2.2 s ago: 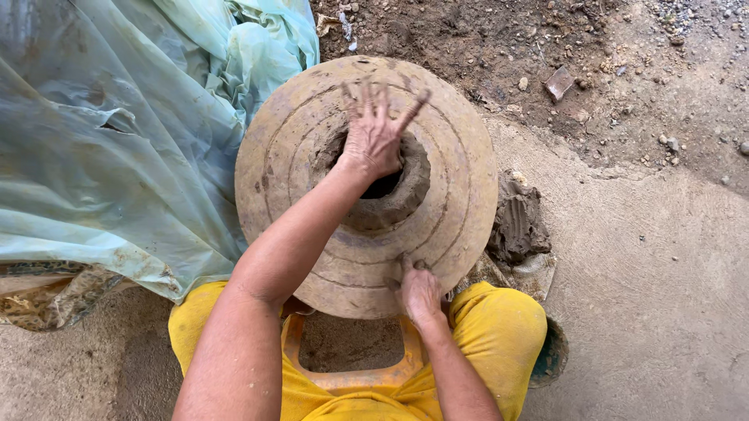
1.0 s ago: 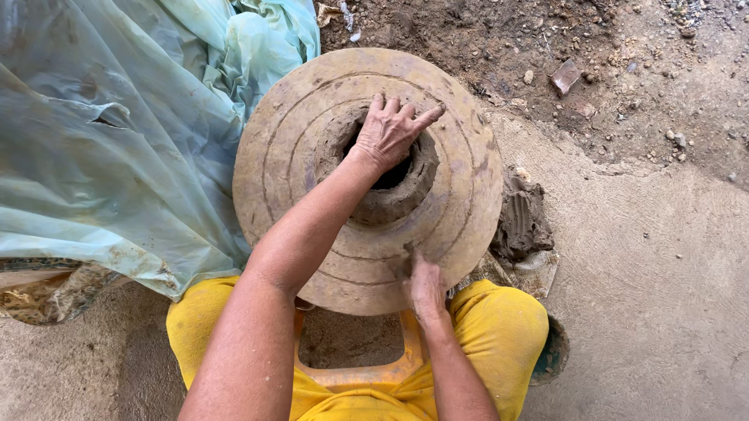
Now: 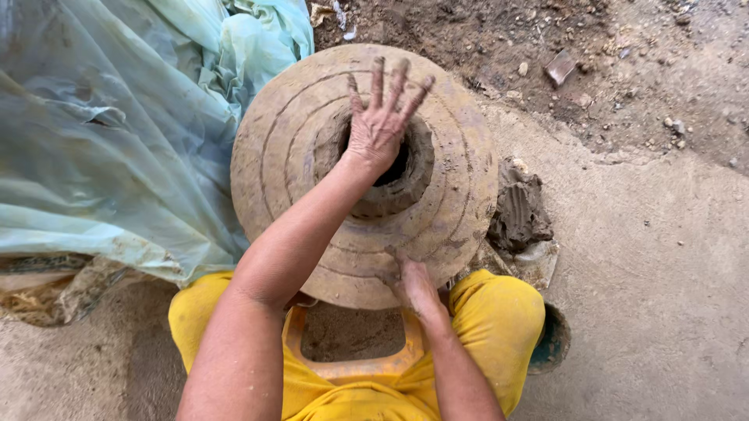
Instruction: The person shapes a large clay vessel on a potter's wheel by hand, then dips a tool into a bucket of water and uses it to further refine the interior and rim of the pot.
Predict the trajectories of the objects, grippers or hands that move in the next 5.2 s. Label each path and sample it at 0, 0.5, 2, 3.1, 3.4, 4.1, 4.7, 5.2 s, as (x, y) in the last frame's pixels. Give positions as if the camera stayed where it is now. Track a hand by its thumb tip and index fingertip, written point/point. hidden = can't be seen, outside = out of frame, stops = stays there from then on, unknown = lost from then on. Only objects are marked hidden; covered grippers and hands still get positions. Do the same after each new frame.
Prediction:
round potter's wheel: (364, 177) (370, 181) (379, 167) (359, 168) (362, 168) (350, 163) (354, 169) (358, 164)
hollow clay vessel: (374, 159) (381, 159) (365, 158) (353, 163) (360, 165) (376, 151) (377, 150) (364, 152)
left hand: (388, 125)/(430, 82) (387, 132)/(400, 112) (326, 332)/(319, 298) (263, 190)/(221, 186) (264, 188)/(233, 189) (290, 246)/(262, 263) (281, 239)/(249, 246) (366, 285)/(376, 310)
right hand: (379, 274)/(389, 249) (386, 272)/(397, 248) (497, 292)/(503, 294) (370, 216)/(354, 180) (341, 154)/(339, 108) (406, 144)/(422, 111) (406, 143)/(419, 99) (394, 144)/(407, 98)

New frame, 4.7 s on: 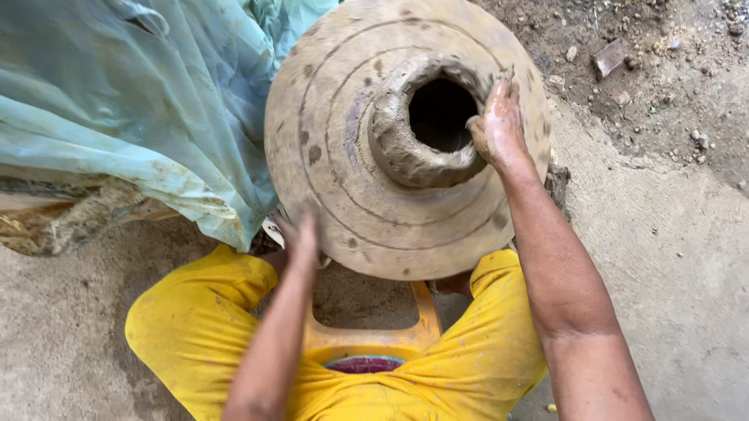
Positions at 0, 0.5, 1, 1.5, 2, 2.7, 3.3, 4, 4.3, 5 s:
left hand: (312, 200)/(270, 200) (396, 264)/(397, 289) (410, 314)/(395, 300) (315, 200)/(275, 216) (424, 320)/(411, 295) (414, 316)/(403, 295) (323, 204)/(273, 207) (343, 227)/(300, 226) (286, 159)/(258, 157) (426, 308)/(417, 296)
right hand: (472, 122)/(505, 76) (466, 120)/(498, 72) (474, 120)/(513, 60) (488, 121)/(525, 65) (495, 108)/(529, 43) (488, 107)/(515, 35) (494, 106)/(505, 38) (486, 112)/(512, 45) (487, 113)/(513, 45) (484, 121)/(506, 62)

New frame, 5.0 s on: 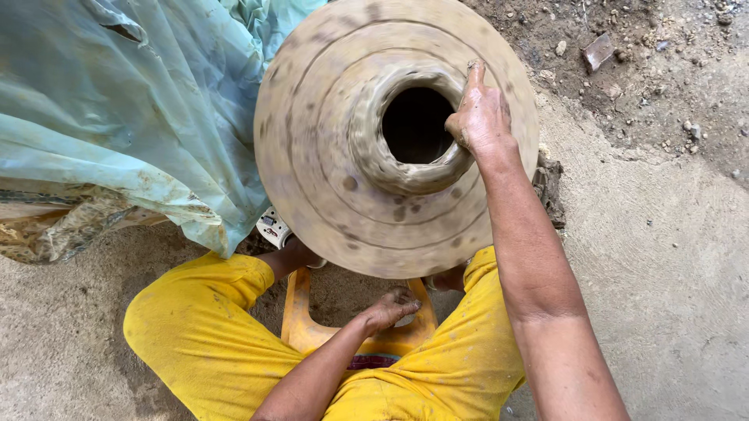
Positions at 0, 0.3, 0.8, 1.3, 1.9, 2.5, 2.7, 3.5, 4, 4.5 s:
round potter's wheel: (397, 134) (398, 134) (393, 136) (397, 134) (420, 141) stops
hollow clay vessel: (413, 129) (416, 130) (422, 124) (421, 120) (445, 138) stops
left hand: (419, 307)/(410, 296) (422, 317)/(413, 306) (274, 119)/(237, 99) (429, 303)/(418, 295) (405, 323)/(397, 296) (369, 332)/(361, 300) (371, 333)/(361, 300) (356, 333)/(348, 295) (366, 338)/(358, 301) (365, 351)/(359, 311)
right hand: (463, 120)/(482, 61) (465, 121)/(483, 59) (463, 127)/(493, 61) (452, 129)/(493, 69) (540, 90)/(539, 80) (608, 172)/(614, 168) (599, 167)/(603, 166) (490, 295)/(485, 292) (489, 300)/(498, 291) (453, 350)/(478, 338)

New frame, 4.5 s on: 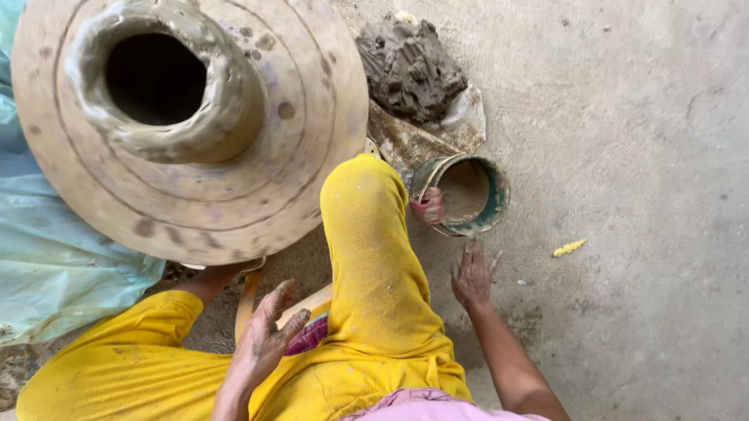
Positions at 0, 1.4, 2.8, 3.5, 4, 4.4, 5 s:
muddy red cloth: (427, 207) (501, 198) (553, 205) (443, 196) hidden hidden hidden
left hand: (306, 312)/(290, 278) (298, 314)/(281, 281) (289, 307)/(271, 272) (303, 299)/(283, 266) (311, 296)/(290, 266) (312, 297)/(292, 267) (312, 302)/(292, 273)
right hand: (453, 262)/(470, 237) (507, 201)/(512, 185) (587, 184)/(589, 190) (438, 208)/(450, 188) (442, 193)/(442, 184) (456, 188)/(455, 179) (454, 184)/(456, 179)

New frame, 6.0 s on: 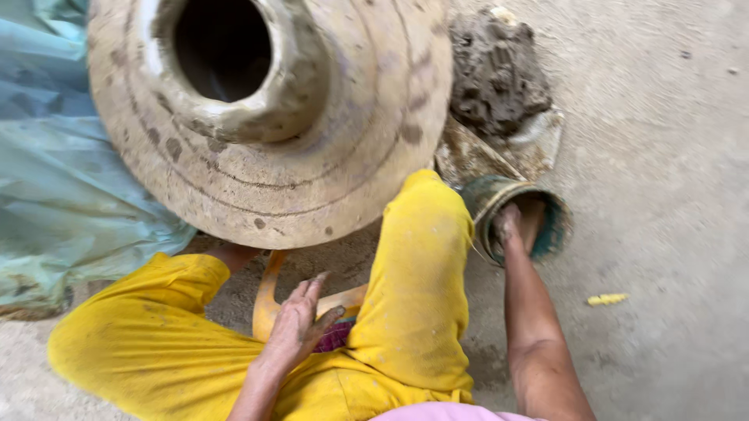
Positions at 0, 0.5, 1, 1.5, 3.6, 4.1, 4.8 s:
muddy red cloth: hidden (572, 225) (607, 280) (693, 313) (614, 15) outside (715, 27)
flat wooden stick: (532, 225) (532, 225) (532, 225) (532, 225) (532, 225) (532, 225) (477, 166)
left hand: (339, 313)/(324, 273) (298, 330)/(282, 278) (622, 354)/(657, 298) (699, 321)/(697, 319) unknown
right hand: (496, 206)/(496, 207) (562, 220)/(563, 218) (594, 284)/(659, 290) (587, 307)/(604, 297) outside (593, 191)/(581, 175) outside

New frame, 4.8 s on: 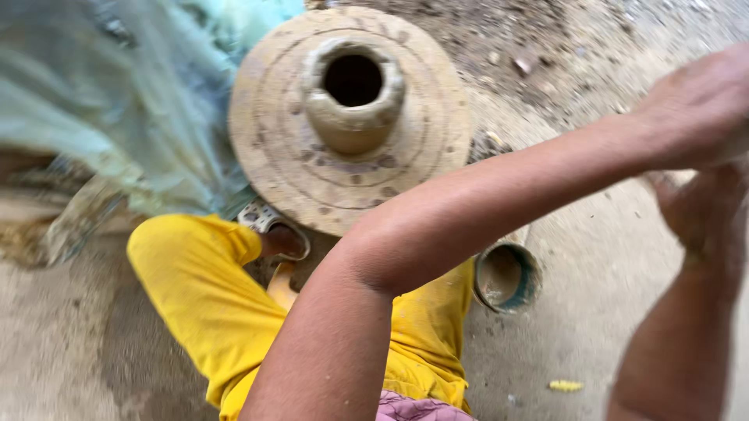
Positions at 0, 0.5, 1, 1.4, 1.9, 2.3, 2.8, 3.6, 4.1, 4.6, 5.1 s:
round potter's wheel: (351, 122) (346, 118) (339, 111) (342, 109) (344, 111) (344, 111) (342, 113) (343, 114) (348, 117) stops
muddy red cloth: (581, 69) outside (341, 10) outside outside outside outside outside outside (362, 11) (366, 8)
flat wooden stick: (469, 176) outside outside outside outside (360, 4) (366, 7) (364, 8) (353, 9) stops
left hand: outside (282, 169)/(235, 154) (279, 174)/(234, 169) (271, 156)/(229, 160) (268, 155)/(227, 161) (262, 149)/(228, 154) (273, 175)/(238, 190) (246, 153)/(232, 167) (302, 201)/(274, 219) (292, 189)/(263, 213) (304, 201)/(271, 221)
right hand: (636, 174)/(645, 152) (501, 13)/(495, 0) outside outside (371, 10)/outside (369, 57)/(374, 39) (373, 53)/(380, 39) (371, 51)/(378, 42) (359, 66)/(369, 33) (370, 59)/(373, 47) (376, 58)/(379, 43)

